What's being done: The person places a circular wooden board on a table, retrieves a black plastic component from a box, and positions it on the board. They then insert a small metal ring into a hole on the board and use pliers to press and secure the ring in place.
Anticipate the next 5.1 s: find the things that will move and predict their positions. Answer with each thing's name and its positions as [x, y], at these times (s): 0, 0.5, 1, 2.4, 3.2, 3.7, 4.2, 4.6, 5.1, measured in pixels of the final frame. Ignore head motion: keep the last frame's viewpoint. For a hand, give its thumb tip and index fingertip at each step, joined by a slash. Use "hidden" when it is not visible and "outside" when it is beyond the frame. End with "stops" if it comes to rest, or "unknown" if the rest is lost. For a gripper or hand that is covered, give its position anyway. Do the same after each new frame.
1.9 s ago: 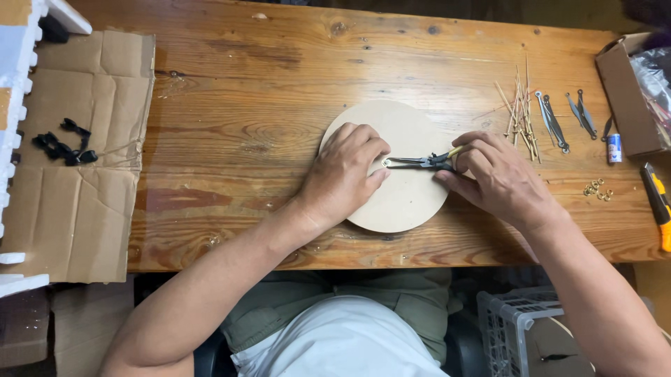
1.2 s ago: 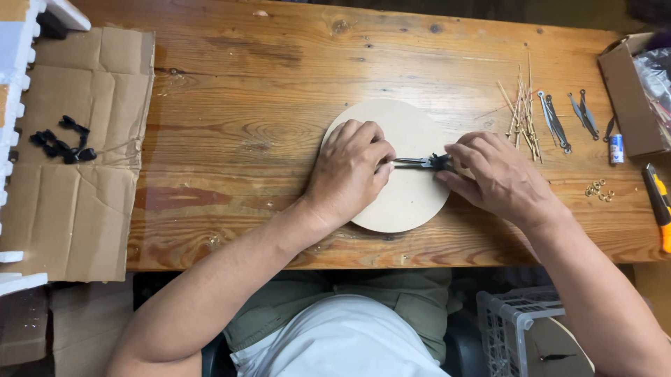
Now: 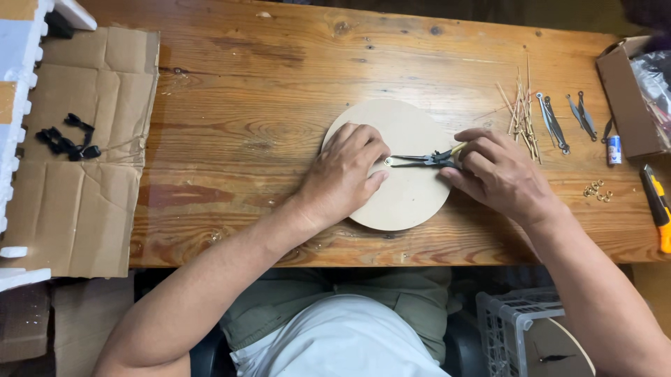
yellow-handled needle-nose pliers: [439, 159] [437, 160] [436, 158] [428, 161] [429, 167] [426, 170] stops
left hand: [381, 175]/[382, 161] [384, 175]/[385, 160] [388, 167]/[385, 161] [378, 218]/[378, 139] [368, 239]/[359, 135] [388, 238]/[352, 144] [347, 225]/[343, 131] [362, 233]/[340, 139] [353, 228]/[332, 127]
right hand: [442, 170]/[467, 171] [440, 169]/[460, 168] [441, 168]/[460, 166] [437, 170]/[425, 155] [434, 178]/[424, 160] [429, 184]/[423, 166] stops

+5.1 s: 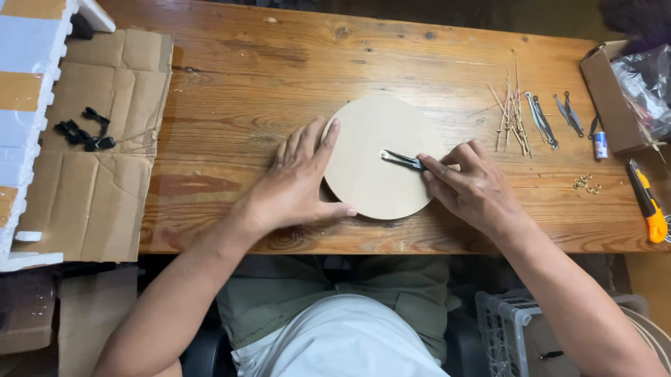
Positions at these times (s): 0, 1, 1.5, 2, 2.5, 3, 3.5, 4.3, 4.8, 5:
yellow-handled needle-nose pliers: [423, 164] [421, 165] [422, 164] [420, 165] [421, 164] [420, 165] [419, 165] [468, 139] [466, 142] [468, 145]
left hand: [355, 216]/[335, 120] [368, 226]/[345, 122] [372, 228]/[342, 127] [385, 226]/[340, 133] [365, 230]/[349, 122] [370, 229]/[348, 119] [379, 228]/[343, 123] [381, 162]/[378, 151] [388, 150]/[382, 151] [379, 142]/[371, 136]
right hand: [427, 174]/[421, 159] [426, 177]/[420, 159] [425, 175]/[419, 158] [425, 176]/[418, 159] [426, 175]/[420, 157] [425, 175]/[417, 159] [424, 179]/[419, 160] [474, 142]/[472, 140] [465, 148]/[475, 147] [464, 154]/[475, 150]

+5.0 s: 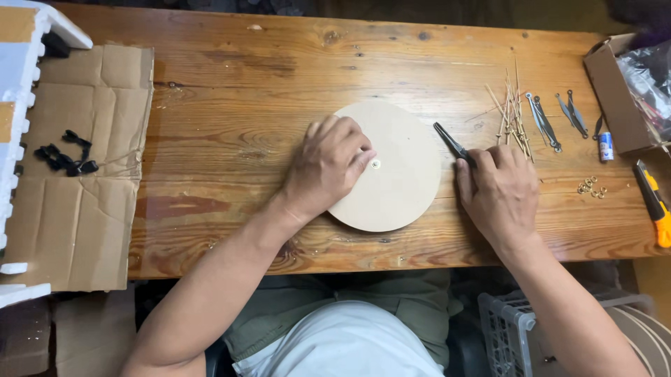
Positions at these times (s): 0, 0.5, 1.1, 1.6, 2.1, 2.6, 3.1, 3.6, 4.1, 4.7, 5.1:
round wooden board: [376, 167] [375, 161] [363, 130] [366, 132] [357, 137] [354, 142] [351, 145] [352, 149] stops
yellow-handled needle-nose pliers: [463, 155] [468, 163] [468, 163] [468, 163] [468, 163] [468, 163] [463, 160] [458, 156] [467, 159] [440, 158] [398, 154]
left hand: [370, 155]/[362, 149] [337, 131]/[318, 128] [312, 95]/[307, 113] [317, 99]/[311, 115] [314, 93]/[309, 98] [301, 88]/[306, 99] [303, 93]/[305, 103] [306, 105]/[301, 114] [319, 116]/[301, 112] stops
right hand: [460, 162]/[472, 157] [420, 160]/[436, 133] [378, 137]/[435, 76] [377, 143]/[435, 81] [390, 130]/[418, 94] [398, 118]/[411, 107] [434, 115]/[443, 102] [457, 170]/[474, 162] [462, 163]/[488, 164] [445, 170]/[462, 178] [406, 168]/[430, 167]

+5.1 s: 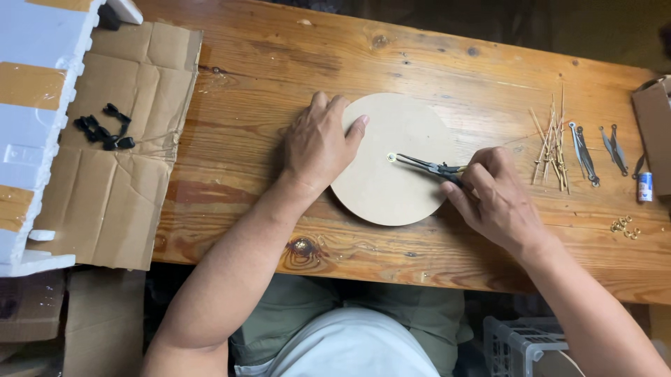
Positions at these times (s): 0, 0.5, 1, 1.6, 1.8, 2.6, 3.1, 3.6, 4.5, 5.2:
round wooden board: [391, 159] [391, 159] [393, 159] [394, 159] [393, 158] [393, 158] [392, 157] [390, 153] [392, 141] [400, 133]
yellow-handled needle-nose pliers: [442, 170] [441, 166] [440, 168] [438, 168] [433, 167] [428, 166] [425, 165] [423, 162] [426, 157] [434, 153]
left hand: [364, 121]/[344, 111] [364, 121]/[345, 111] [365, 121]/[342, 108] [367, 117]/[349, 107] [365, 115]/[349, 106] [356, 105]/[354, 111] [353, 100]/[351, 108] [349, 96]/[349, 102] [339, 94]/[339, 101] [336, 93]/[340, 102]
right hand: [445, 184]/[469, 187] [443, 178]/[468, 185] [444, 178]/[460, 185] [444, 181]/[451, 166] [441, 182]/[436, 158] [440, 182]/[424, 156] [438, 179]/[420, 156] [437, 176]/[419, 154] [435, 170]/[421, 144] [443, 165]/[432, 140]

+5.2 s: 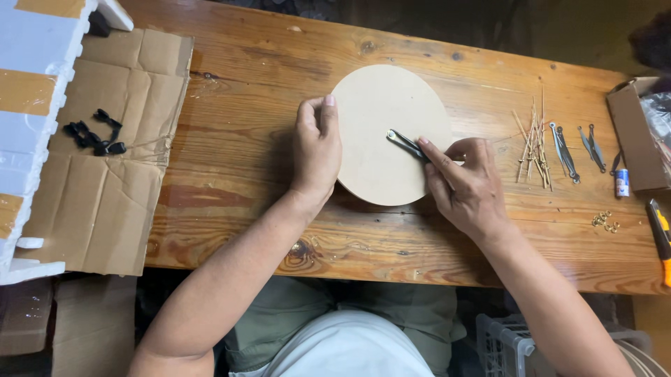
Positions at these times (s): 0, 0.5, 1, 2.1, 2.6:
round wooden board: [390, 135] [381, 133] [383, 128] [392, 146] [406, 149]
yellow-handled needle-nose pliers: [423, 153] [414, 153] [437, 150] [658, 235] [659, 239]
left hand: [327, 97]/[331, 106] [321, 100]/[324, 106] [322, 99]/[325, 103] [334, 103]/[342, 110] [346, 101]/[353, 115]
right hand: [432, 165]/[421, 141] [423, 164]/[413, 143] [433, 162]/[453, 161] [643, 239]/[659, 256] [567, 187]/[571, 182]

